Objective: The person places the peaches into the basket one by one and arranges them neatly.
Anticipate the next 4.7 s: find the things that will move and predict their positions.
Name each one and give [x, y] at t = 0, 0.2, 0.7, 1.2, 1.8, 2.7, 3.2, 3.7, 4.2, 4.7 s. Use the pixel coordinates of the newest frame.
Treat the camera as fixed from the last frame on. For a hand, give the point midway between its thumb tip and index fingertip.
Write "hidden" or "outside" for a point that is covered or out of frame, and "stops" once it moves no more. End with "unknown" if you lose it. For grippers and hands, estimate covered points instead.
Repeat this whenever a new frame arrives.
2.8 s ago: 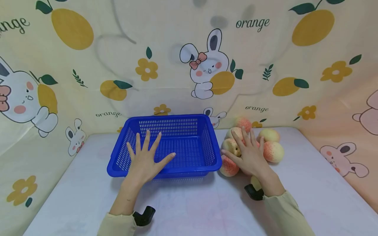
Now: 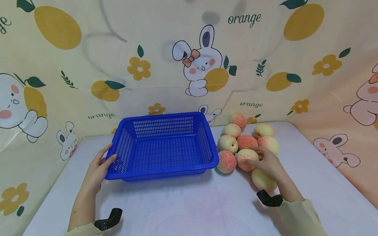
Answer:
pale yellow and pink speckled peach: [246, 160] [247, 160] [248, 152] [243, 139] [222, 128] [192, 122] [182, 123] [183, 132] stops
right hand: [250, 154] [250, 154] [253, 147] [250, 133] [229, 123] [198, 117] [188, 119] [186, 129] [188, 131] [189, 122]

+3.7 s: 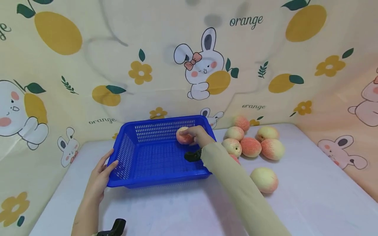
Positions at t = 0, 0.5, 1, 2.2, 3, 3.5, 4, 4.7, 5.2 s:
rosy red speckled peach: [234, 160] [234, 160] [234, 160] [234, 160] [234, 160] [234, 167] [234, 165] [237, 148] [229, 136]
right hand: [188, 133] [190, 135] [191, 125] [227, 133] [233, 150] [232, 159] [232, 160] [240, 143] [231, 130]

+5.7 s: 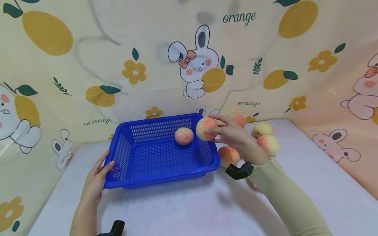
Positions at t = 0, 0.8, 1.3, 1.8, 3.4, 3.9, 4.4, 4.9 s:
rosy red speckled peach: [207, 129] [187, 141] [187, 144] [186, 146] [187, 152] stops
right hand: [210, 123] [190, 135] [191, 139] [190, 141] [194, 134] [213, 132] [224, 136] [229, 141]

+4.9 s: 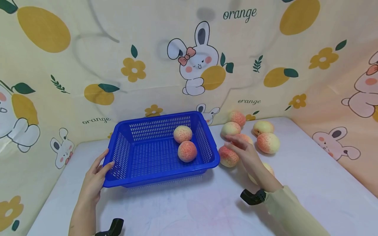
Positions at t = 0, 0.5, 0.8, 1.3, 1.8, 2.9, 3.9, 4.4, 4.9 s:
yellow and red peach with dark stem: [229, 156] [228, 156] [228, 155] [228, 152] [226, 135] [191, 123] [166, 127] [160, 134] [165, 138]
right hand: [229, 140] [228, 146] [229, 148] [231, 144] [231, 126] [195, 115] [169, 118] [162, 126] [165, 131]

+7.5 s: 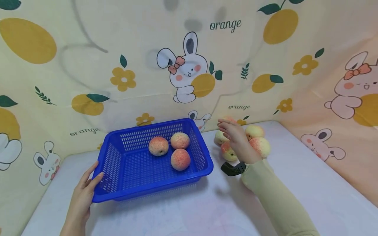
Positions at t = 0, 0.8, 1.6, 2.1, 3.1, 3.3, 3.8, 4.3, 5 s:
red and greenish yellow peach: [229, 151] [229, 151] [228, 150] [227, 150] [225, 139] [220, 134] [208, 129] [194, 127] [176, 135]
right hand: [222, 122] [237, 133] [228, 144] [229, 145] [227, 132] [221, 127] [211, 121] [196, 121] [178, 128]

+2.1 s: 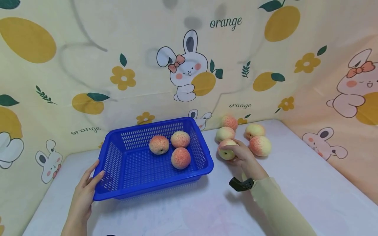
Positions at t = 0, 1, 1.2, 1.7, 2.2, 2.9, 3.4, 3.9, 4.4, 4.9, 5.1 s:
red and greenish yellow peach: [228, 149] [226, 138] [220, 133] [208, 128] [194, 126] [176, 134] [167, 141] [159, 149] [158, 152] [159, 158] [154, 161]
right hand: [230, 144] [228, 131] [222, 126] [211, 120] [196, 120] [179, 127] [169, 135] [160, 144] [159, 148] [161, 152] [161, 151]

